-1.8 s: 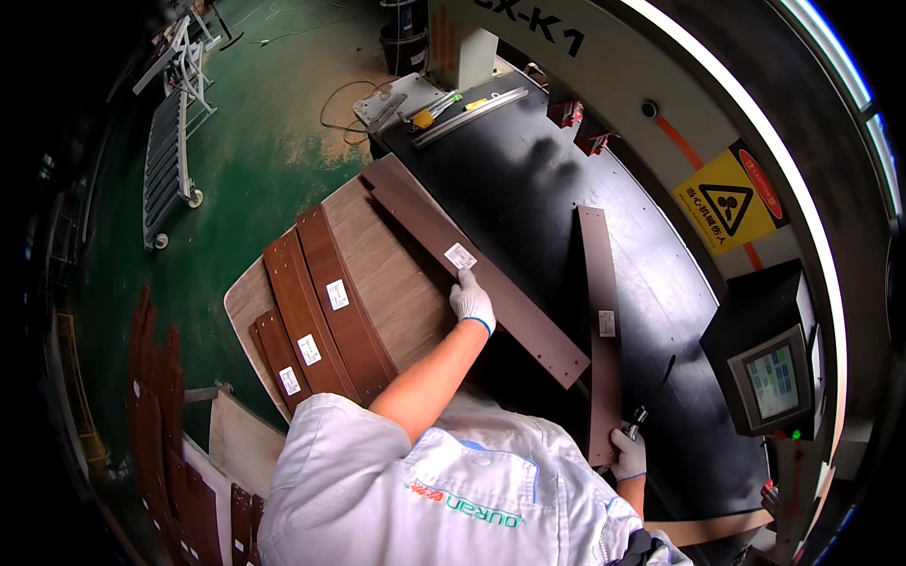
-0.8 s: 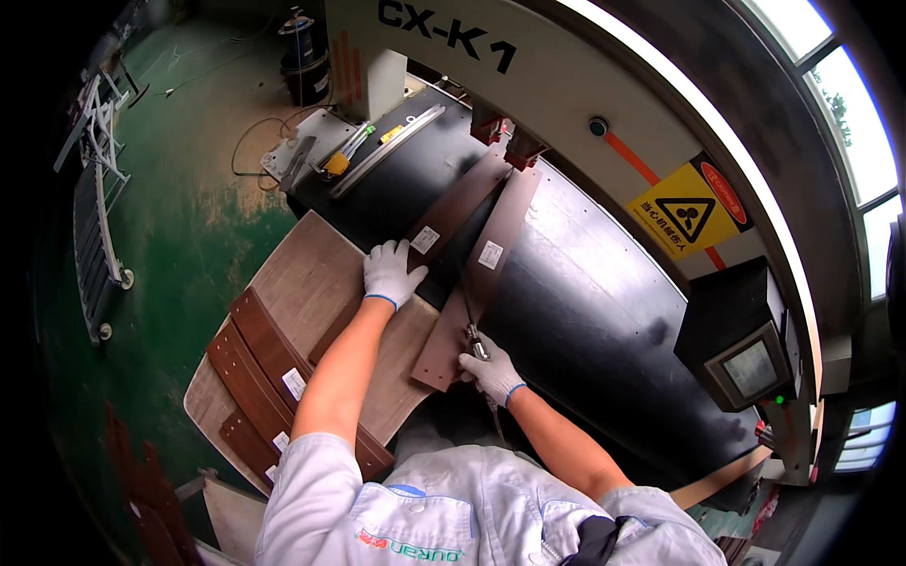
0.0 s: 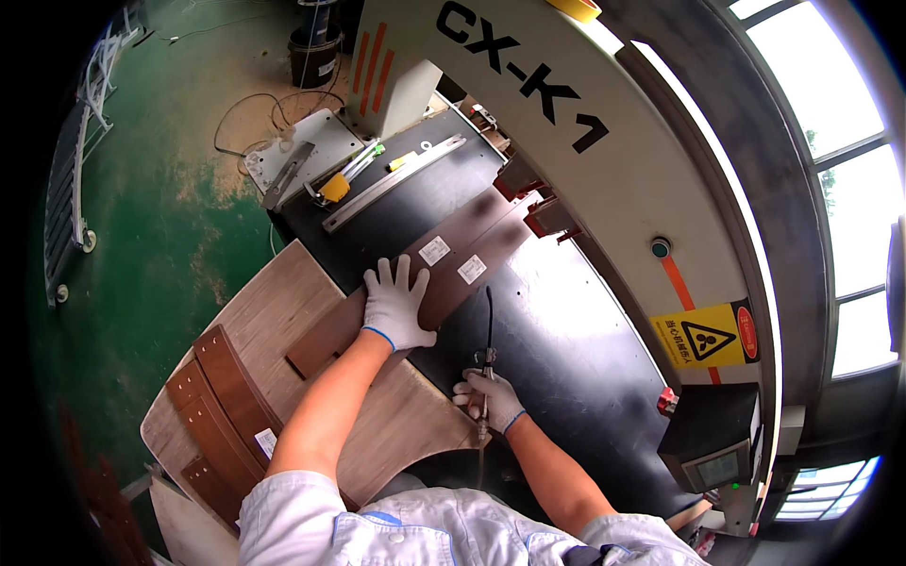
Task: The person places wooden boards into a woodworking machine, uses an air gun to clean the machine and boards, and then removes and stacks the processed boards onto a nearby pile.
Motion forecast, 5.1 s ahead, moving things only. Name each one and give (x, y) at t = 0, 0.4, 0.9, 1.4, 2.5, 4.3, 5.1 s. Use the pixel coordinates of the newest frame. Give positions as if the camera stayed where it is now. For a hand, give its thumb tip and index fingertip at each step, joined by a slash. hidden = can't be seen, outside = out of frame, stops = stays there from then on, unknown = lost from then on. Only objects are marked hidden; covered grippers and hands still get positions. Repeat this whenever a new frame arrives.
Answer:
air gun with long nozzle: (488, 362) (490, 361) (525, 357) (619, 355) (528, 509) (472, 380) (472, 380)
flat metal bar: (289, 173) (289, 173) (289, 173) (289, 173) (289, 173) (293, 169) (360, 393)
left hand: (427, 334)/(421, 271) (432, 328)/(427, 263) (442, 330)/(435, 265) (439, 327)/(433, 262) (421, 414)/(391, 371) (287, 190)/(265, 184) (361, 386)/(368, 399)
right hand: (472, 376)/(466, 374) (475, 370)/(469, 373) (516, 358)/(500, 363) (581, 343)/(555, 347) (504, 497)/(512, 494) (522, 427)/(539, 396) (374, 375)/(367, 367)

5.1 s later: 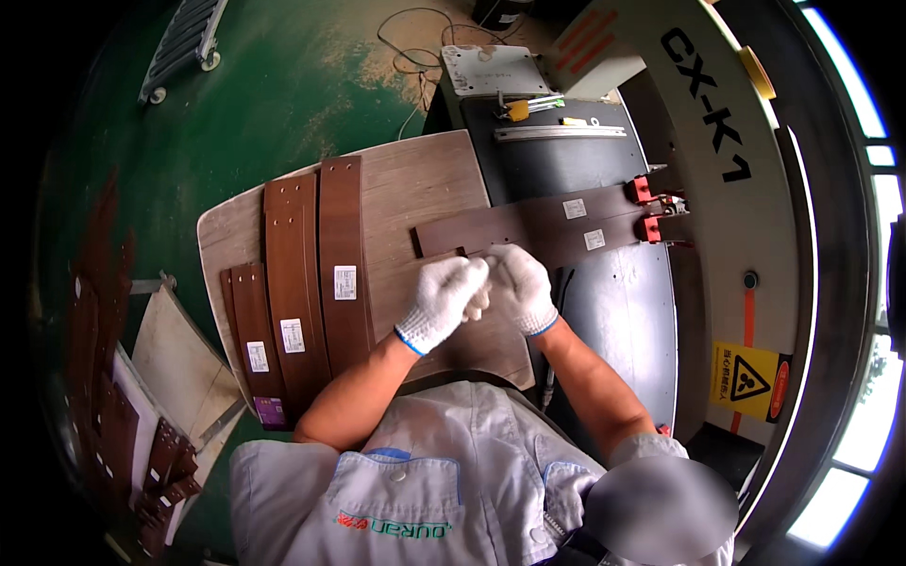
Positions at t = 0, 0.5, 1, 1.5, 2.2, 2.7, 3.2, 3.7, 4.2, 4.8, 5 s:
air gun with long nozzle: (552, 347) (552, 347) (552, 347) (552, 347) (552, 347) (547, 343) (536, 391) (539, 374) (507, 366) (609, 394) (608, 400)
long notched brown board: (552, 214) (547, 216) (536, 218) (537, 216) (547, 217) (547, 217) (546, 235) (531, 327) (425, 308) stops
medium-length brown board: (580, 243) (580, 243) (580, 243) (580, 243) (580, 243) (580, 243) (576, 264) (565, 338) (490, 310) (562, 353) (576, 366)
short brown board: (344, 276) (344, 276) (344, 276) (344, 276) (344, 276) (344, 276) (344, 276) (344, 276) (344, 276) (414, 292) (543, 318)
flat metal bar: (481, 269) (495, 239) (490, 243) (542, 274) (469, 71) (493, 77) stops
left hand: (481, 266)/(477, 282) (438, 256)/(436, 230) (438, 257)/(436, 230) (438, 255)/(436, 228) (458, 92)/(450, 93) (528, 243)/(531, 186) (526, 307)/(524, 238) (493, 407)/(469, 366) (416, 399)/(392, 384) (400, 342)/(378, 299) (510, 332)/(534, 296)
right hand: (493, 266)/(491, 255) (498, 211)/(498, 234) (480, 224)/(482, 243) (571, 253)/(545, 273) (563, 329)/(568, 322) (528, 354)/(563, 340) (537, 396)/(540, 398) (527, 387)/(514, 397) (498, 380)/(492, 387) (598, 406)/(603, 409) (594, 402)/(594, 410)

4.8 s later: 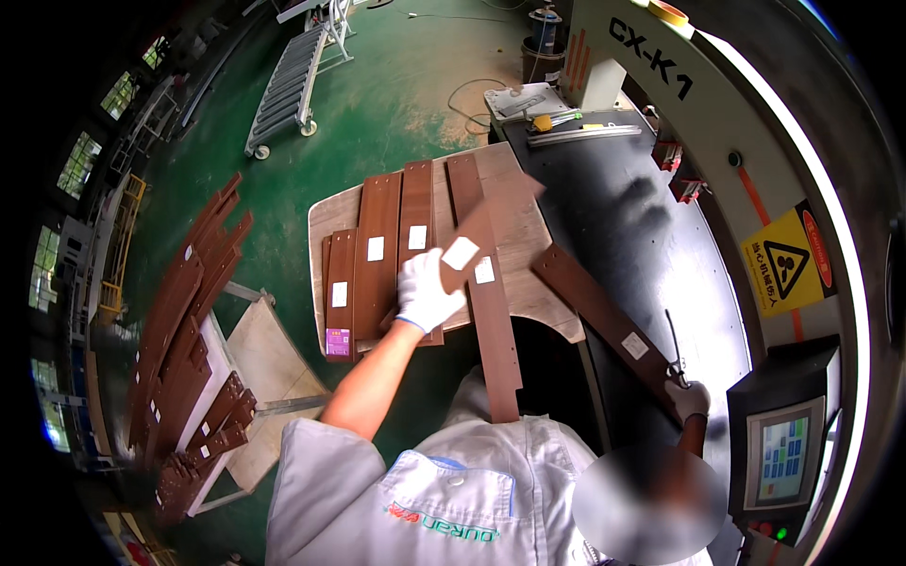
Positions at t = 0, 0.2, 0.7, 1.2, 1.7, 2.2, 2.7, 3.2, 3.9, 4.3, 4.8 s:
air gun with long nozzle: (678, 374) (679, 381) (622, 287) (621, 243) (632, 268) (627, 289) (640, 277) (685, 216) (580, 344) (573, 432) (565, 436)
long notched brown board: (486, 277) (486, 277) (486, 277) (486, 277) (486, 277) (486, 277) (486, 277) (486, 277) (486, 277) (486, 277) (488, 255)
medium-length brown board: (627, 340) (643, 351) (650, 285) (632, 242) (611, 207) (618, 207) (623, 206) (616, 206) (614, 207) stops
short brown board: (469, 245) (584, 270) (601, 244) (604, 194) (592, 185) (620, 175) (623, 175) (626, 173) (625, 175) stops
left hand: (459, 292)/(441, 251) (557, 288)/(572, 251) (574, 263)/(587, 243) (582, 220)/(589, 200) (573, 245)/(582, 197) (617, 224)/(626, 182) (623, 226)/(629, 185) (608, 238)/(612, 193) (605, 237)/(606, 192) (541, 314)/(541, 271) (499, 362)/(472, 333)
right hand: (667, 386)/(675, 393) (662, 382)/(666, 397) (609, 296)/(615, 310) (608, 255)/(615, 263) (617, 280)/(612, 292) (613, 301)/(603, 311) (631, 296)/(619, 302) (673, 240)/(662, 249) (572, 358)/(575, 379) (567, 442)/(569, 455) (558, 444)/(562, 452)

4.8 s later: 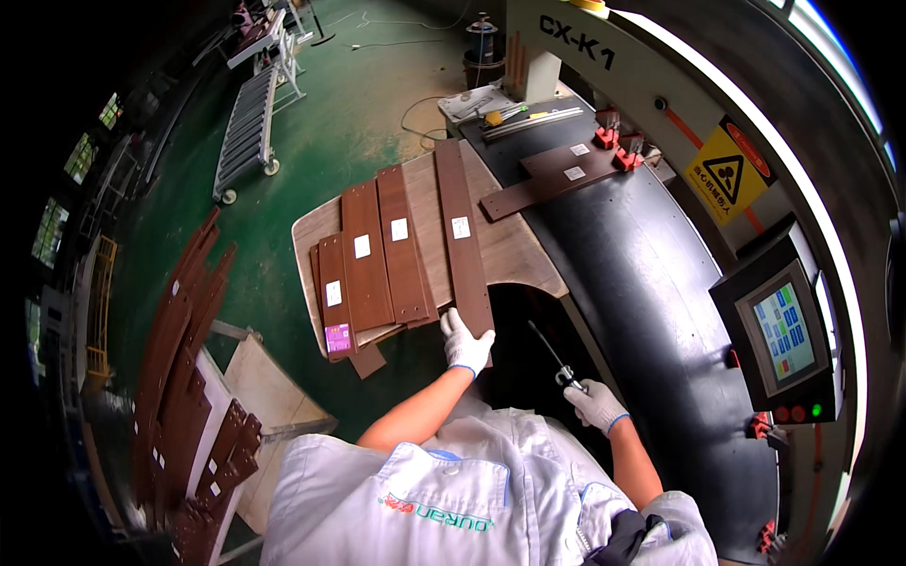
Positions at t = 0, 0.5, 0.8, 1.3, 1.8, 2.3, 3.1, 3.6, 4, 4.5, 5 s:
air gun with long nozzle: (569, 379) (531, 324) (421, 375) (291, 391) (250, 366) (264, 384) (517, 410) (535, 451) (553, 428) (573, 414) (589, 343)
long notched brown board: (462, 235) (445, 238) (275, 272) (237, 449) (224, 447) (220, 465) (214, 452) hidden hidden hidden hidden
medium-length brown board: (565, 178) (565, 178) (565, 178) (565, 178) (565, 178) (565, 178) (565, 178) (565, 178) (565, 176) (568, 180) (617, 264)
short brown board: (571, 153) (571, 153) (571, 153) (571, 153) (571, 153) (571, 153) (571, 153) (571, 153) (568, 150) (570, 152) (579, 193)
left hand: (490, 334)/(459, 314) (469, 361)/(464, 356) (400, 409)/(389, 392) (247, 434)/(252, 432) (254, 464)/(276, 467) (246, 474)/(257, 491) (240, 422)/(229, 428) (478, 276)/(469, 242) (545, 208)/(528, 169) (561, 205)/(548, 161) (536, 227)/(545, 200)
right hand: (565, 393)/(571, 403) (517, 347)/(511, 351) (424, 415)/(426, 398) (296, 413)/(293, 404) (259, 381)/(258, 377) (269, 391)/(273, 385) (497, 420)/(498, 435) (530, 453)/(538, 465) (533, 459)/(535, 474) (554, 419)/(550, 431) (577, 342)/(565, 352)

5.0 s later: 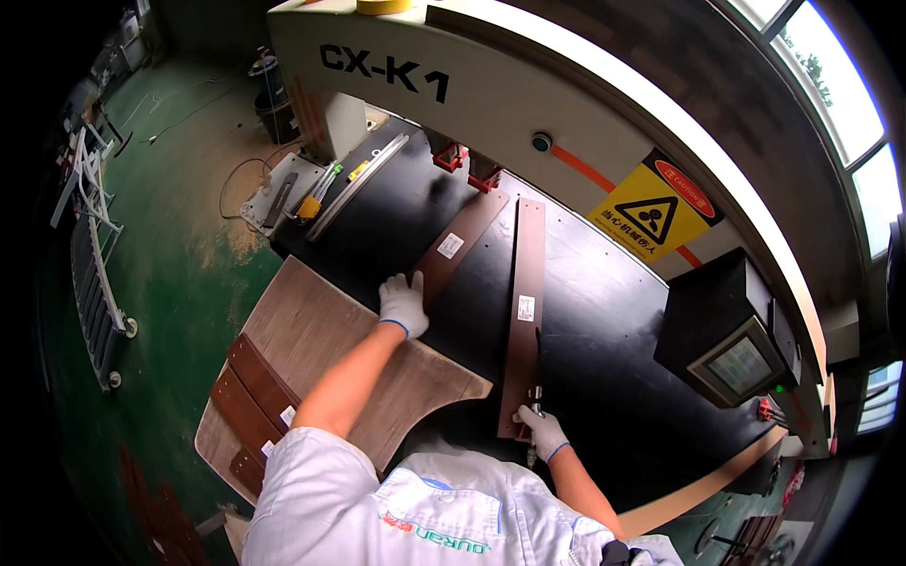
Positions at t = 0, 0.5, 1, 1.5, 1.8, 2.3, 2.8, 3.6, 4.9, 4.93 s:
air gun with long nozzle: (535, 402) (566, 447) (564, 445) (528, 399) (536, 376) (541, 264) (509, 378) (589, 474) (377, 554) (370, 562)
medium-length brown board: (525, 311) (562, 356) (560, 356) (554, 348) (554, 348) (554, 348) (554, 348) (554, 348) outside outside
short brown board: (449, 248) (416, 257) (393, 243) (416, 208) (417, 198) (419, 196) (419, 197) (418, 199) (411, 202) (411, 202)
left hand: (419, 310)/(413, 272) (448, 250)/(412, 235) (405, 283)/(386, 244) (413, 246)/(406, 222) (414, 230)/(409, 210) (415, 229)/(408, 211) (414, 229)/(408, 207) (401, 252)/(387, 225) (332, 558)/(334, 549) outside/(317, 563)
right hand: (524, 409)/(516, 420) (551, 453)/(545, 463) (550, 445)/(553, 453) (515, 410)/(523, 417) (529, 393)/(529, 400) (524, 282)/(520, 301) (496, 389)/(510, 401) (573, 489)/(575, 500) outside/(413, 561) outside

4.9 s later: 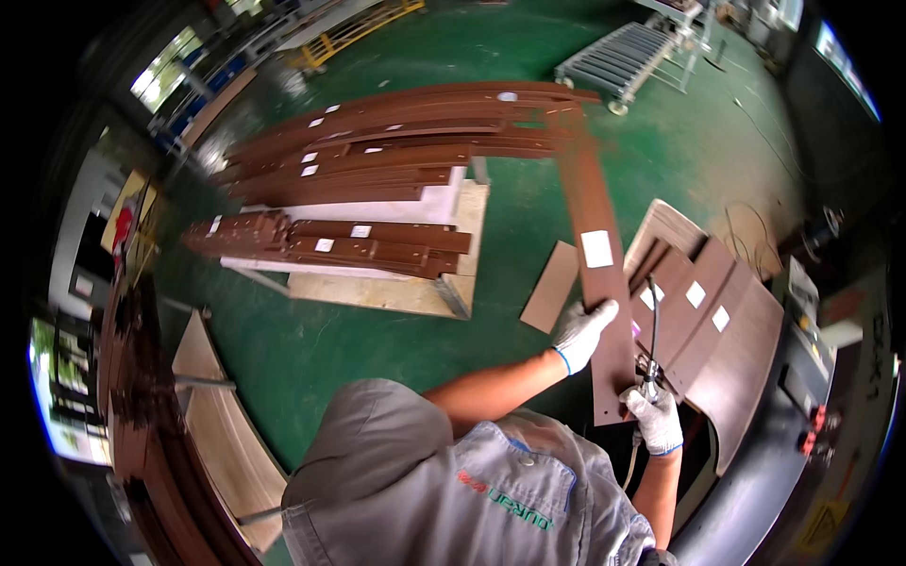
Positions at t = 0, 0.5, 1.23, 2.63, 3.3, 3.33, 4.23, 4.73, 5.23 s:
air gun with long nozzle: (650, 376) (485, 220) (596, 313) (628, 545) (752, 405) (745, 396) (715, 373) (716, 394) (605, 343)
medium-length brown board: (597, 255) (388, 232) (359, 230) stops
short brown board: (800, 396) (800, 396) (800, 396) (799, 387) (739, 405) (735, 397) (694, 363) (705, 375) (590, 362)
small stack of short brown boards: (718, 323) (718, 323) (718, 323) (718, 323) (718, 323) (718, 323) (696, 342) (718, 375) (591, 370)
left hand: (615, 312)/(615, 312) (432, 231)/(437, 236) (483, 275)/(488, 283) (769, 387)/(781, 364) (692, 440)/(687, 416) (686, 440)/(682, 411) (652, 435)/(645, 424) (687, 410)/(673, 379) (556, 339)/(579, 341)
right hand: (626, 399)/(626, 407) (477, 241)/(486, 256) (578, 324)/(576, 339) (622, 539)/(609, 546) (743, 410)/(727, 419) (741, 400)/(725, 410) (698, 379)/(697, 380) (695, 402)/(694, 399) (600, 366)/(606, 356)

